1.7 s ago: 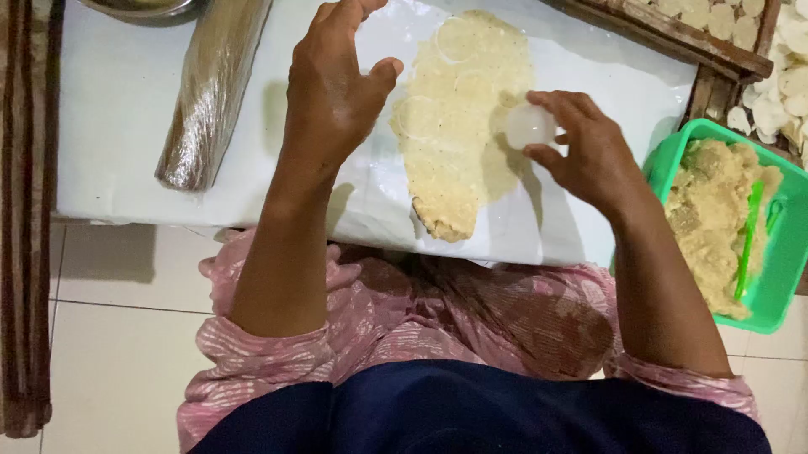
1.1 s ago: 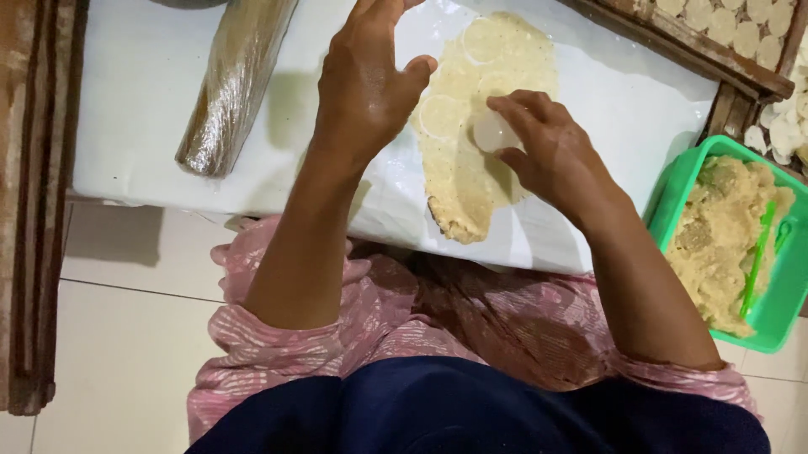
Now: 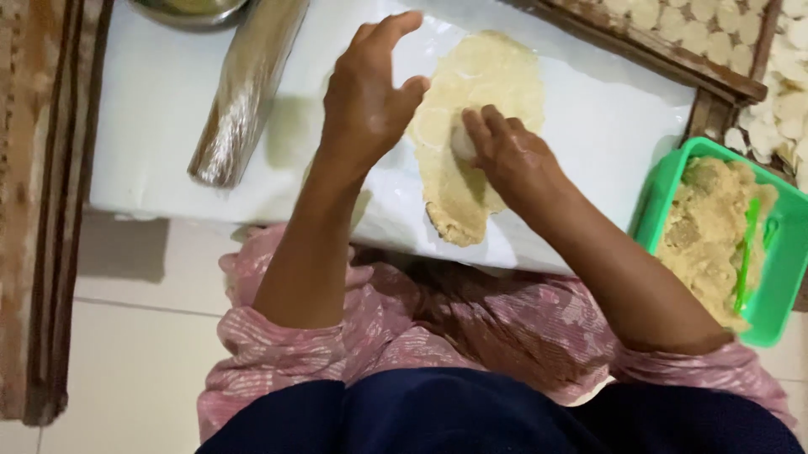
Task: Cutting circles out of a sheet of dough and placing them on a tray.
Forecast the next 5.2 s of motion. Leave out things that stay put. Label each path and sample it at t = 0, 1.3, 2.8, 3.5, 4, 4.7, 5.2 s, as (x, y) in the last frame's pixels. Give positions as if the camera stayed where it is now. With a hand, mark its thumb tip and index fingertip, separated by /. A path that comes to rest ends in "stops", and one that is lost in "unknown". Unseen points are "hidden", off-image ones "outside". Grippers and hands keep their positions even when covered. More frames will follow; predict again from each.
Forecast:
small translucent plastic cup cutter: (466, 141) (462, 140) (522, 139) (507, 137) (504, 138) (499, 138) (506, 138)
left hand: (416, 87)/(414, 22) (426, 98)/(424, 37) (421, 96)/(422, 32) (421, 100)/(422, 32) (420, 99)/(423, 35) stops
right hand: (473, 157)/(471, 112) (468, 144)/(457, 125) (527, 163)/(524, 112) (509, 161)/(510, 110) (504, 164)/(509, 110) (503, 160)/(512, 114) (504, 165)/(520, 88)

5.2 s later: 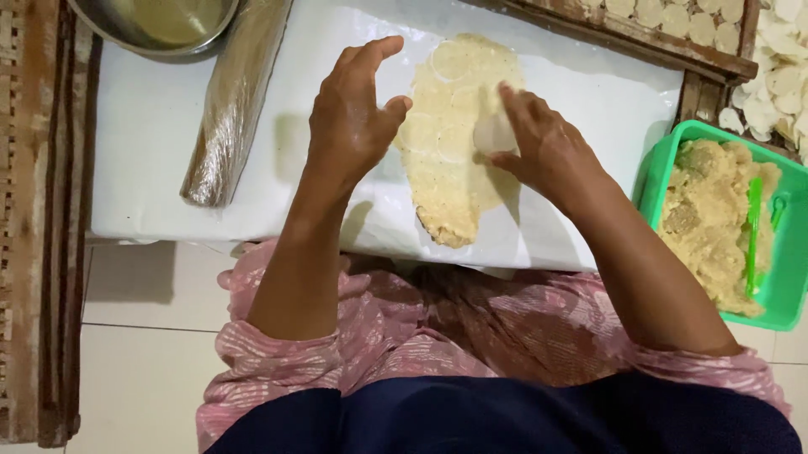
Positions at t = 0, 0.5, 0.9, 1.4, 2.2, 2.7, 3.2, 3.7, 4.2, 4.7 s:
small translucent plastic cup cutter: (495, 134) (487, 136) (490, 134) (491, 134) (609, 123) (550, 155) (441, 169) (428, 171) stops
right hand: (495, 161)/(504, 83) (498, 151)/(482, 118) (498, 155)/(482, 113) (496, 156)/(488, 111) (606, 146)/(616, 101) (553, 180)/(556, 134) (453, 193)/(436, 143) (439, 194)/(421, 148) (445, 187)/(423, 145) (418, 196)/(443, 120)

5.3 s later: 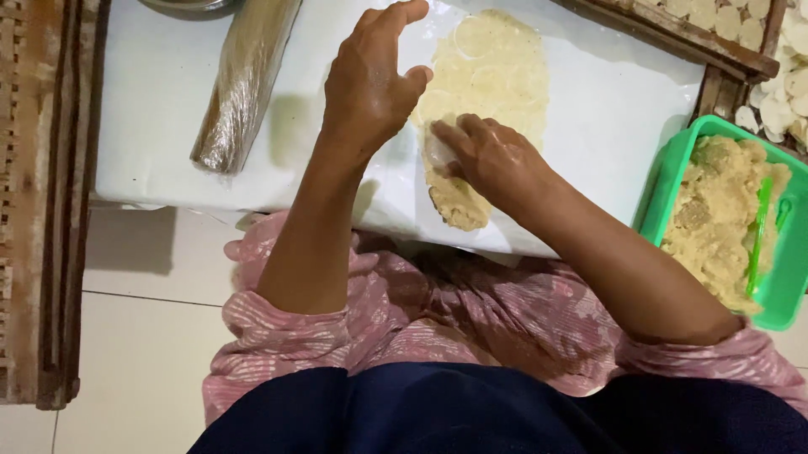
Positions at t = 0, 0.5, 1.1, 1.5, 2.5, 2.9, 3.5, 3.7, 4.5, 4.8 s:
small translucent plastic cup cutter: (442, 148) (441, 146) (605, 131) (547, 148) (482, 158) stops
right hand: (447, 172)/(438, 126) (439, 167)/(439, 126) (600, 158)/(610, 104) (546, 174)/(547, 123) (490, 183)/(479, 137) (489, 180)/(474, 141) (487, 181)/(474, 137) (480, 180)/(486, 133) (500, 184)/(470, 144) (474, 180)/(483, 133)

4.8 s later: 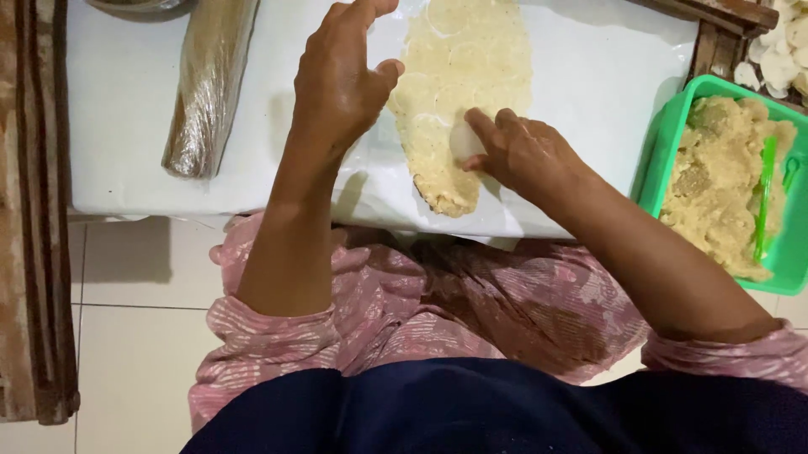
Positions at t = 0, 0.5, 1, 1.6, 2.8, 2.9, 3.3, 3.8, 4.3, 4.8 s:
small translucent plastic cup cutter: (467, 141) (550, 88) (604, 113) (505, 126) (496, 130) (493, 129) (492, 131) (488, 132) (489, 133) (561, 103)
left hand: (393, 71)/(392, 5) (393, 74)/(392, 8) (396, 71)/(397, 8) (387, 68)/(385, 1) (381, 80)/(384, 11) (382, 78)/(386, 10) (380, 79)/(386, 11) (380, 79)/(385, 13) (380, 82)/(386, 17) (374, 74)/(384, 28)
right hand: (463, 163)/(470, 114) (554, 98)/(565, 67) (599, 140)/(617, 88) (515, 155)/(502, 102) (505, 156)/(503, 109) (505, 148)/(498, 104) (500, 155)/(509, 107) (500, 156)/(497, 104) (498, 156)/(495, 103) (556, 129)/(575, 79)

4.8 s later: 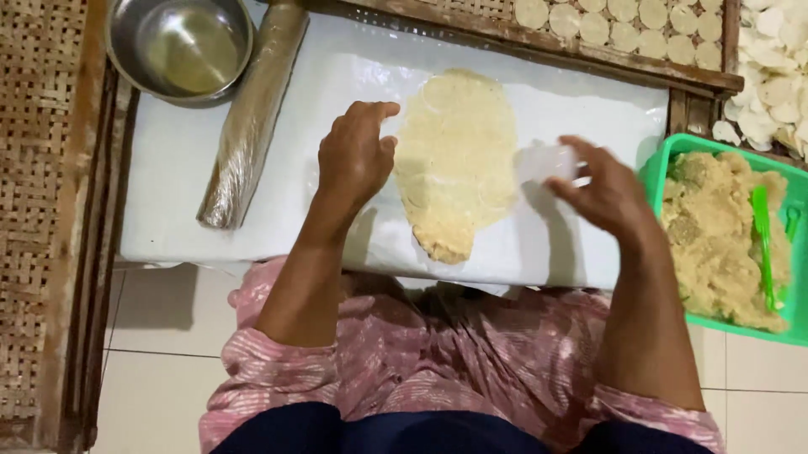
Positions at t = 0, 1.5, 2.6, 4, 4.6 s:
left hand: (387, 144)/(395, 110) (414, 99)/(416, 94) (394, 120)/(402, 91) (377, 124)/(390, 114) (383, 135)/(386, 124)
right hand: (548, 186)/(562, 143) (580, 153)/(581, 124) (565, 162)/(565, 131) stops

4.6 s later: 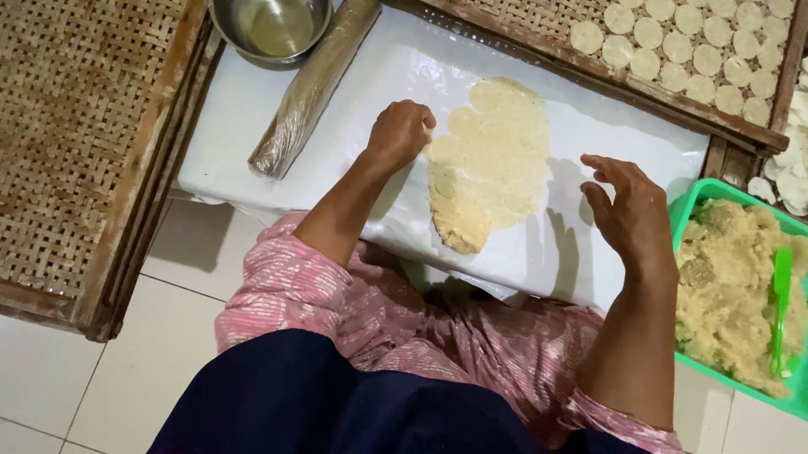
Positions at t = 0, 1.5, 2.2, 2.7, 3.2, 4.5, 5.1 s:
left hand: (423, 140)/(428, 132) (425, 174)/(422, 175) (419, 198)/(422, 199) (427, 194)/(420, 193) (440, 203)/(441, 212) (404, 127)/(418, 119) (400, 126)/(414, 116)
right hand: (587, 192)/(585, 161) (591, 196)/(587, 166) (592, 196)/(588, 166) (593, 197)/(589, 168) (594, 198)/(591, 168) (543, 138)/(549, 134) (493, 108)/(489, 104)

